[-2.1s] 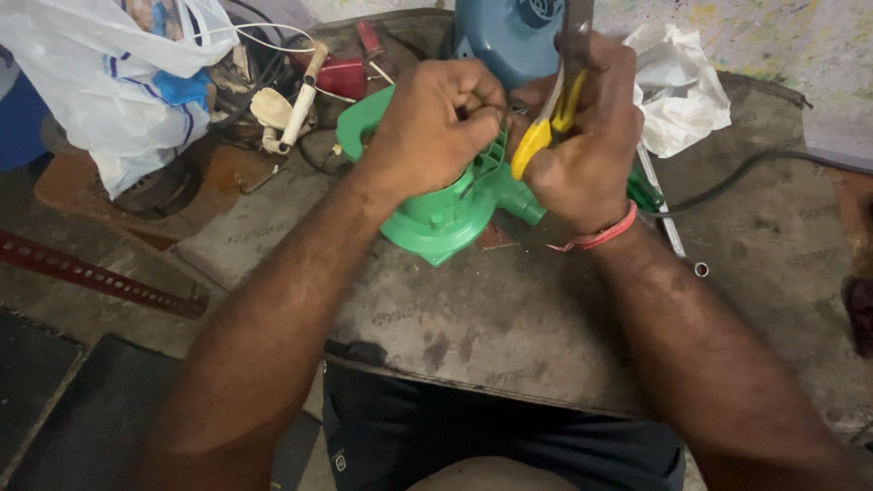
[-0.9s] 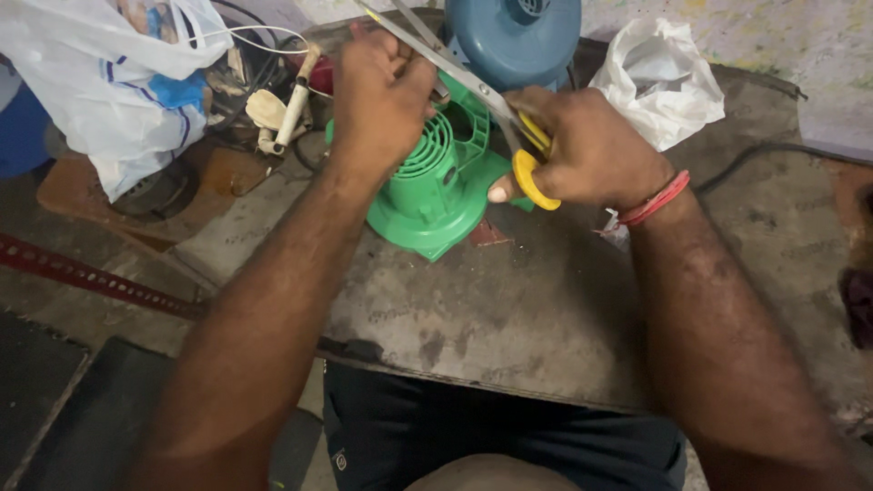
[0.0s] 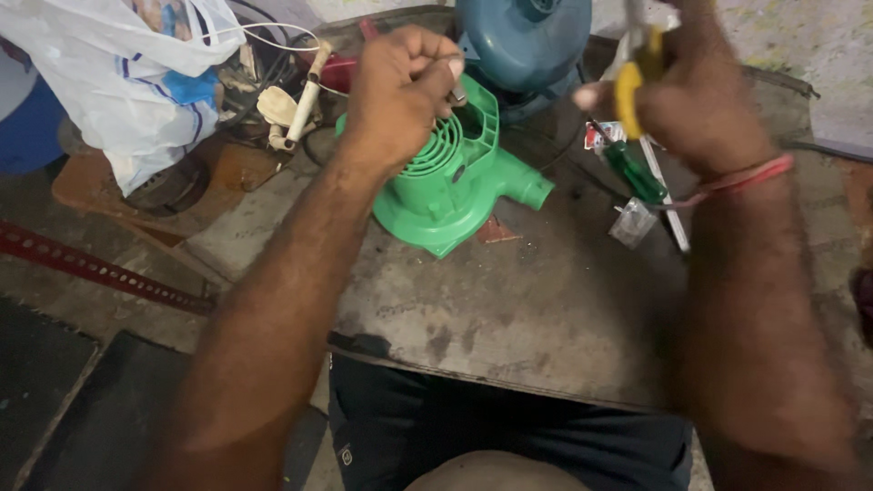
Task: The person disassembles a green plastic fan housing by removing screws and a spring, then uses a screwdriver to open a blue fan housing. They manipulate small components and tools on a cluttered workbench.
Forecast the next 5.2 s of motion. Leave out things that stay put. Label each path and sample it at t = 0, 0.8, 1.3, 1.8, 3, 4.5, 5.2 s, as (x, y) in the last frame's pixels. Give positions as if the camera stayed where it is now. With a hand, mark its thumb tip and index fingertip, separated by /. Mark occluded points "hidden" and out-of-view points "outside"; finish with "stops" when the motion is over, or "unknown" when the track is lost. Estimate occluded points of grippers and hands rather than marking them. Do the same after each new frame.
yellow-handled scissors: (638, 57) (642, 192) (615, 166) stops
carbon brush with spring: (456, 90) (466, 93) (487, 116) (494, 109) (496, 110) (496, 111) (479, 135)
left hand: (456, 63)/(455, 63) (471, 81)/(467, 26) (483, 100)/outside (496, 124)/(490, 9) (484, 118)/(488, 102) (485, 117)/(480, 113) (444, 202)/(436, 103)
right hand: (585, 104)/outside (627, 184)/(632, 175) (509, 134)/(503, 54) (485, 149)/(471, 77) (510, 108)/(508, 98) (511, 116)/(510, 114) (499, 143)/(507, 136)

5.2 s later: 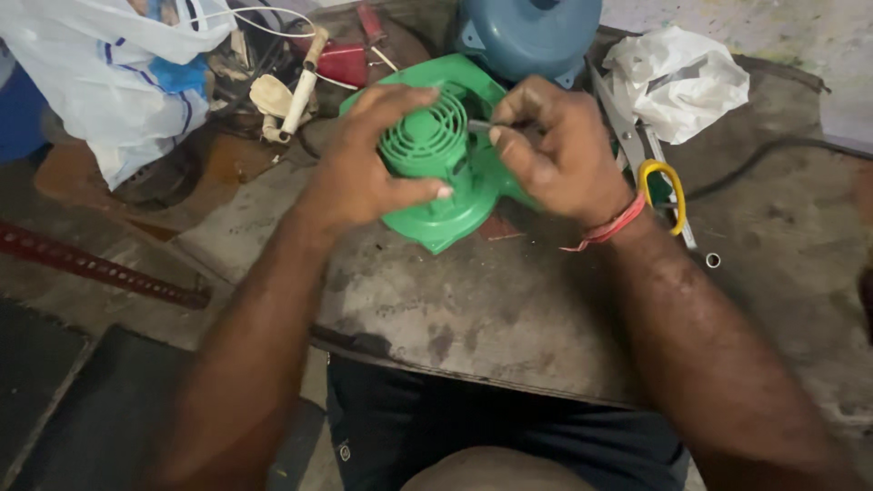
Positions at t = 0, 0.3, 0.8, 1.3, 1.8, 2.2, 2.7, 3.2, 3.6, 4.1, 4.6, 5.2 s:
green plastic fan housing: (439, 164) (427, 152) (420, 153) (418, 155) (418, 154) (421, 153) (423, 154) stops
carbon brush with spring: (482, 127) (464, 125) (448, 121) (447, 122) (453, 124) (457, 126) (448, 127) hidden hidden hidden hidden hidden
left hand: (444, 197)/(435, 93) (421, 139)/(400, 67) (421, 135)/(388, 63) (424, 138)/(390, 65) (425, 136)/(390, 62) (423, 137)/(391, 66) stops
right hand: (503, 136)/(510, 127) (478, 137)/(489, 131) (462, 130)/(473, 123) (452, 131)/(468, 124) (444, 128)/(453, 113) (466, 144)/(475, 118) (452, 144)/(451, 115) (445, 135)/(452, 115) (453, 130)/(453, 112) (452, 130)/(458, 117) (450, 130)/(455, 115) (454, 127)/(462, 118)

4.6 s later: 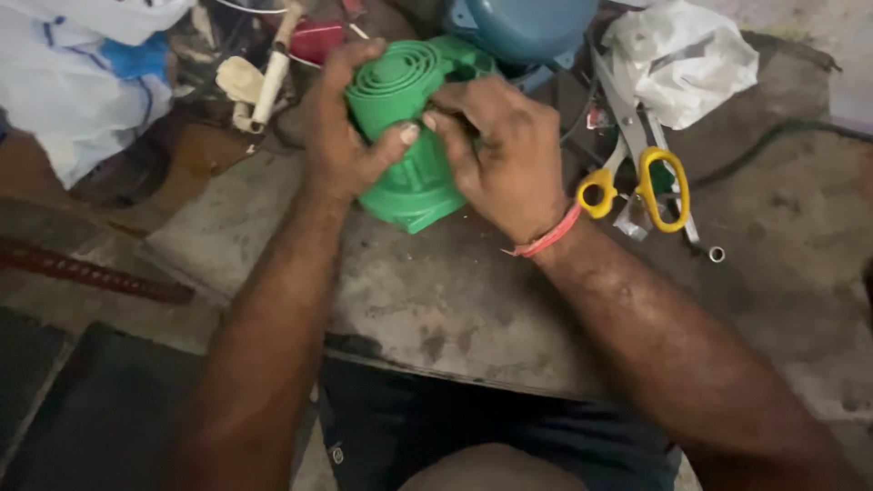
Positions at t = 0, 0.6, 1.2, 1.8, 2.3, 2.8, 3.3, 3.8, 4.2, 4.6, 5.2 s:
green plastic fan housing: (413, 145) (412, 151) (414, 150) (412, 147) (428, 141) (432, 143) (428, 143) (428, 146) (417, 152) stops
small black cap: hidden hidden hidden hidden hidden hidden hidden (485, 112) (465, 129) (465, 122) (446, 121)
left hand: (411, 132)/(371, 56) (413, 131)/(376, 54) (416, 131)/(376, 52) (414, 129)/(374, 50) (408, 131)/(376, 53) (409, 132)/(377, 56) (408, 131)/(373, 53) (411, 130)/(388, 53) (428, 132)/(427, 102) (434, 127)/(431, 106) (431, 129)/(429, 111)
right hand: (434, 122)/(439, 105) (439, 119)/(447, 109) (436, 124)/(444, 111) (431, 137)/(449, 94) (597, 141)/(597, 125) (588, 177)/(609, 159) (571, 127)/(587, 117) (488, 116)/(487, 93) (474, 143)/(474, 121) (469, 138)/(471, 120) (449, 132)/(455, 120)

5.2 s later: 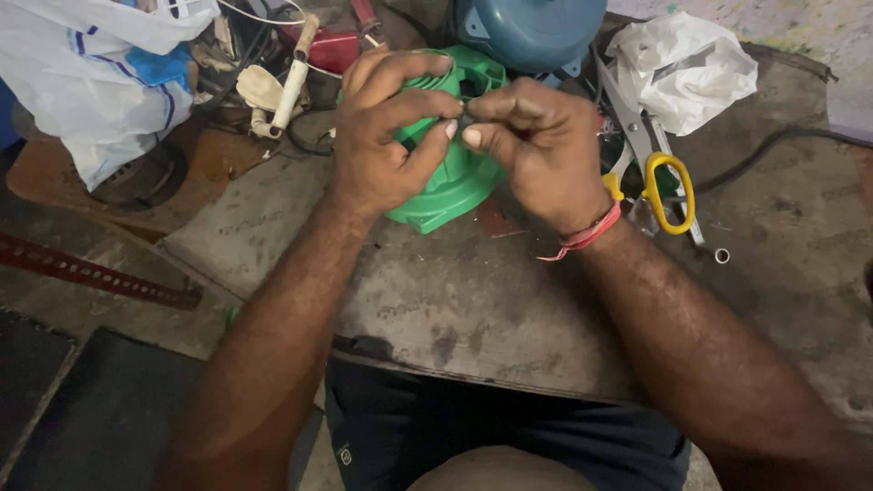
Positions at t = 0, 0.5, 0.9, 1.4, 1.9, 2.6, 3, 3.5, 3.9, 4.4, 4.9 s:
green plastic fan housing: (436, 157) (441, 154) (440, 160) (440, 162) (440, 165) (445, 160) (450, 161) (454, 154) stops
small black cap: (467, 121) (463, 117) (464, 119) (465, 120) (466, 125) (492, 122) (476, 123) (474, 120) (474, 116) stops
left hand: (451, 128)/(451, 110) (443, 121)/(445, 68) (445, 124)/(453, 103) (445, 130)/(450, 110) (448, 123)/(449, 107) (453, 125)/(464, 104) (453, 125)/(461, 101) (459, 123)/(465, 98) (457, 118)/(466, 99) (453, 118)/(454, 100) (451, 124)/(451, 110)
right hand: (469, 132)/(475, 120) (466, 124)/(472, 115) (470, 123)/(473, 115) (475, 124)/(472, 115) (471, 139)/(474, 122) (505, 132)/(503, 119) (494, 132)/(478, 118) (483, 129)/(480, 115) (481, 123)/(483, 109) (479, 125)/(478, 113) (477, 118)/(475, 109)

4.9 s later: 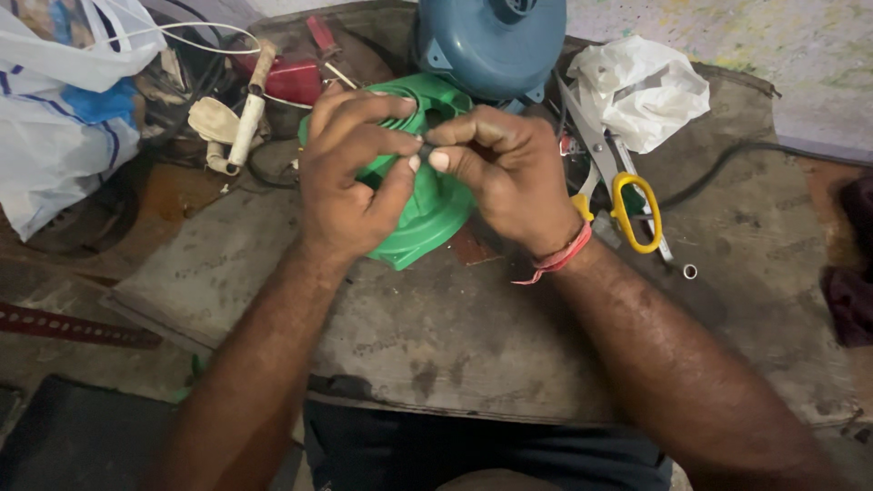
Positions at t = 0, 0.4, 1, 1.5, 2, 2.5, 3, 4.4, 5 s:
carbon brush with spring: hidden hidden hidden hidden (421, 152) (424, 162) (435, 164) (428, 170) hidden
small black cap: (427, 150) (425, 151) (421, 149) (420, 152) (432, 152) (442, 154) (443, 159) (435, 167) (432, 161)
left hand: (411, 162)/(410, 149) (411, 160)/(409, 143) (408, 159)/(409, 131) (408, 164)/(409, 126) (409, 165)/(414, 130) (422, 176)/(423, 145) (430, 178)/(428, 160) (416, 174)/(414, 161) (412, 174)/(414, 160)
right hand: (436, 154)/(434, 146) (432, 157)/(430, 148) (429, 155)/(432, 152) (426, 156)/(431, 150) (439, 163)/(445, 150) (451, 169)/(452, 153) (454, 175)/(452, 157) (443, 178)/(444, 167) (442, 167)/(440, 155)

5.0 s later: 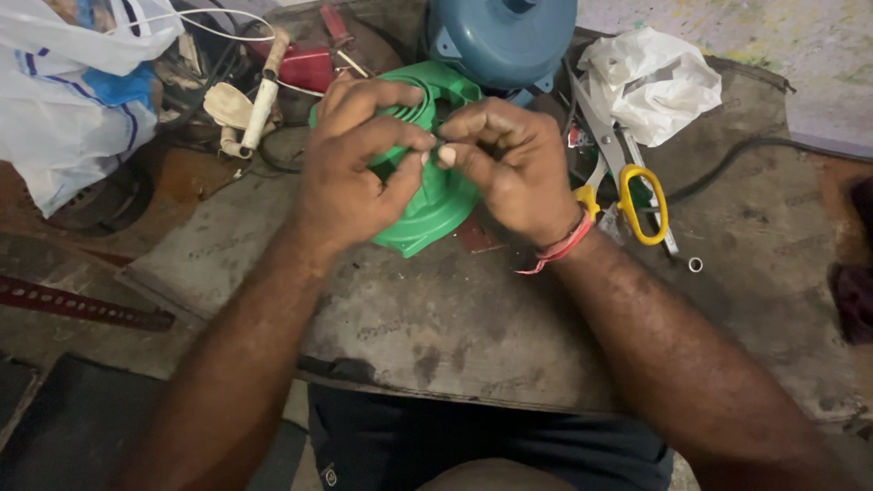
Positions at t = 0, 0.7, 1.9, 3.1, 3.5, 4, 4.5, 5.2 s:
green plastic fan housing: (427, 181) (422, 177) (415, 174) (410, 172) (405, 163) (430, 171) (435, 167) (438, 167)
yellow-handled scissors: (614, 162) (614, 162) (614, 162) (614, 162) (614, 162) (614, 162) (613, 173) (672, 171)
left hand: (418, 156)/(420, 142) (418, 151)/(412, 137) (408, 157)/(403, 131) (402, 163)/(406, 115) (414, 174)/(414, 92) (433, 159)/(421, 116) (437, 157)/(427, 114) (437, 158)/(430, 115)
right hand: (448, 151)/(447, 139) (439, 139)/(439, 130) (432, 148)/(430, 134) (431, 157)/(439, 145) (429, 146)/(443, 143) (437, 135)/(466, 132) (593, 155)/(633, 115) (672, 127)/(693, 116)

